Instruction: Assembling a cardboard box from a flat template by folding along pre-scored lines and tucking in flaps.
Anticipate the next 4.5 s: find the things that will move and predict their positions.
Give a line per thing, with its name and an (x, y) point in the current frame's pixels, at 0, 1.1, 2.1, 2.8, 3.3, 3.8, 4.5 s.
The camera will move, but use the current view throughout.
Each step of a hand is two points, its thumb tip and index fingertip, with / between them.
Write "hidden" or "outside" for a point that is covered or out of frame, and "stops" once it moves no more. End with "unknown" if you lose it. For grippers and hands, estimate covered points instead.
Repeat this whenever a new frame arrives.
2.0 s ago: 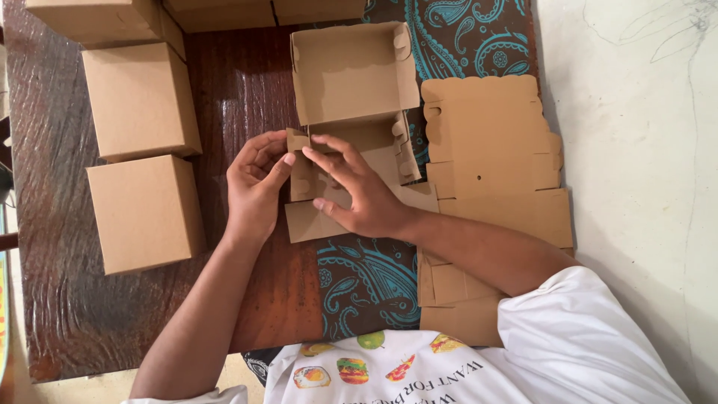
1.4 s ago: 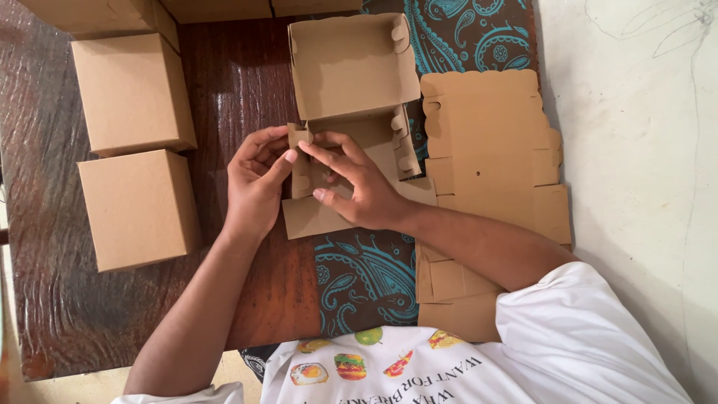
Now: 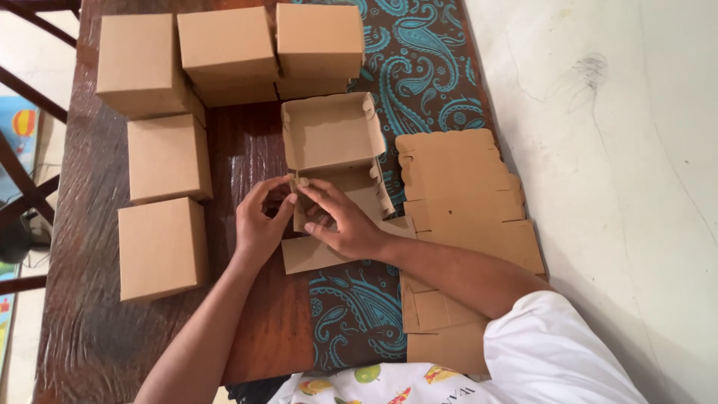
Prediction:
brown cardboard box with scalloped lid: (338, 172) (336, 169) (330, 175) (332, 169) (335, 169) (344, 164) (341, 151)
left hand: (291, 192)/(287, 173) (302, 200)/(297, 182) (308, 212)/(291, 183) (396, 244)/(386, 229) (395, 246)/(408, 229) (386, 224)/(382, 221) (384, 224)/(390, 215)
right hand: (308, 226)/(299, 185) (307, 226)/(299, 181) (377, 217)/(368, 199) (383, 192)/(373, 182) (388, 194)/(379, 191) (390, 204)/(383, 201) (390, 199)/(381, 191)

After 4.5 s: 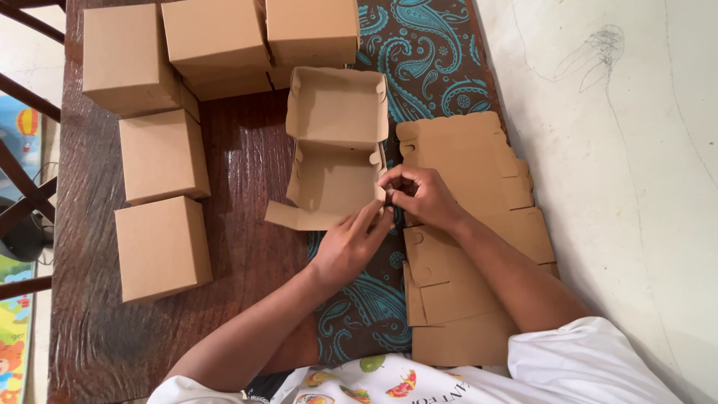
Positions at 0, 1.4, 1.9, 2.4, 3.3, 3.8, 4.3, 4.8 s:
left hand: (383, 221)/(390, 212) (375, 213)/(379, 199) (382, 214)/(382, 197) (379, 212)/(381, 195) (372, 213)/(380, 198) (372, 212)/(382, 197) (370, 215)/(382, 203) (369, 206)/(377, 190)
right hand: (390, 194)/(381, 186) (386, 203)/(377, 171) (383, 198)/(385, 168) stops

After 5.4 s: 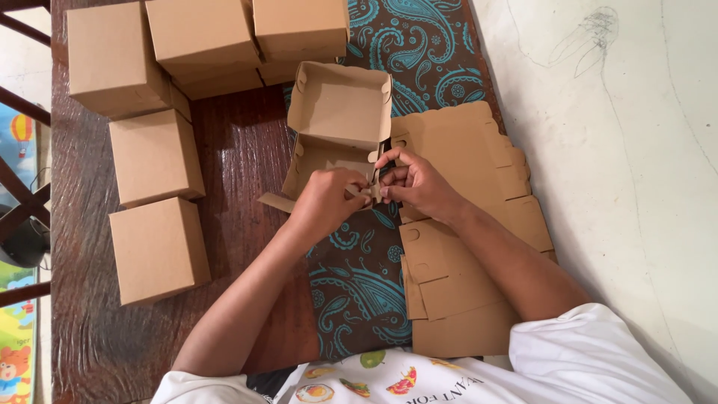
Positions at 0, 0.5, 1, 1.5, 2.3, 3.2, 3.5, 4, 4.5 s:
brown cardboard box with scalloped lid: (337, 137) (336, 137) (334, 141) (339, 143) (399, 210) (336, 143) (342, 135) (371, 151) (377, 188)
left hand: (362, 198)/(367, 184) (361, 197)/(370, 181) (370, 200)/(376, 181) (304, 194)/(286, 195) (331, 217)/(335, 215) (323, 202)/(317, 207) (335, 207)/(333, 208) (334, 209)/(327, 205) (334, 211)/(332, 209)
right hand: (381, 195)/(376, 165) (377, 193)/(375, 164) (372, 194)/(372, 163) (398, 172)/(391, 157) (336, 245)/(341, 234) (353, 222)/(348, 213) (347, 217)/(342, 211) (346, 214)/(338, 201) (343, 210)/(341, 200)

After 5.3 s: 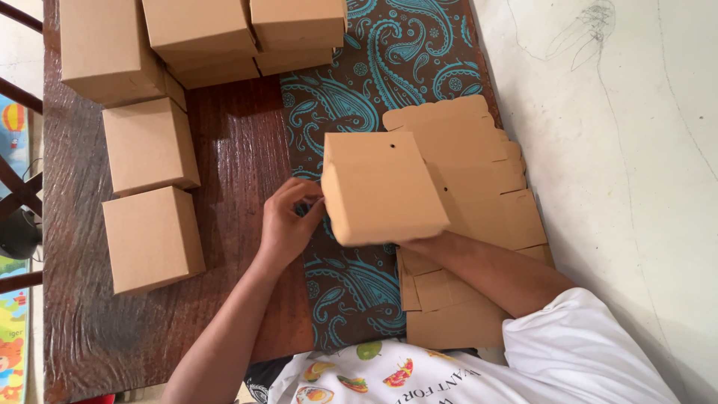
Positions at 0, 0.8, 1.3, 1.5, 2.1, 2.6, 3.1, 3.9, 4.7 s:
brown cardboard box with scalloped lid: (381, 187) (385, 188) (358, 197) (337, 175) (343, 159) (335, 160) (331, 172) stops
left hand: (326, 201)/(324, 194) (336, 207)/(330, 197) (309, 201)/(309, 190) (298, 192)/(287, 170) (303, 190)/(301, 179) (296, 186)/(263, 155) (296, 189)/(278, 145) (295, 201)/(292, 160) (309, 194)/(297, 171)
right hand: (378, 214)/(380, 208) (342, 217)/(352, 206) (335, 227)/(350, 213) (348, 244)/(331, 231) (387, 158)/(382, 146) (392, 156)/(394, 123) (374, 174)/(370, 142) (370, 185)/(360, 164) (353, 202)/(358, 182)

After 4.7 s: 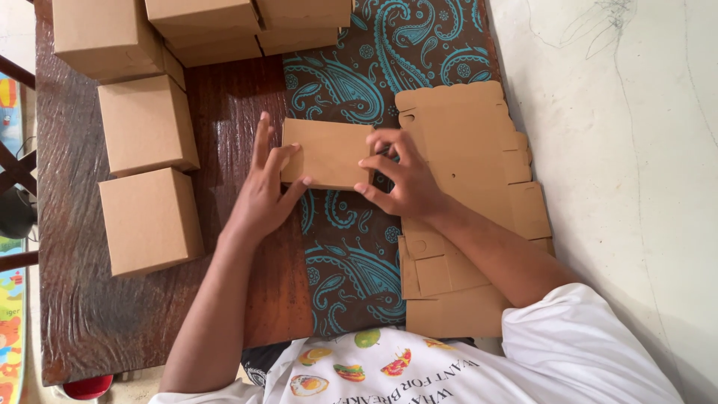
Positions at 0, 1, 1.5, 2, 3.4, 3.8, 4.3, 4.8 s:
brown cardboard box with scalloped lid: (328, 155) (323, 133) (339, 138) (342, 136) (250, 119) (101, 131) (117, 111) (123, 112)
left hand: (309, 176)/(298, 152) (278, 168)/(293, 158) (286, 181)/(298, 146) (302, 210)/(314, 147) (222, 188)/(207, 147) (125, 190)/(93, 158) (139, 171)/(108, 142) (141, 173)/(105, 142)
right hand: (355, 185)/(360, 165) (382, 151)/(373, 142) (397, 140)/(386, 134) (400, 133)/(391, 129) (400, 136)/(395, 109) (395, 138)/(389, 113) stops

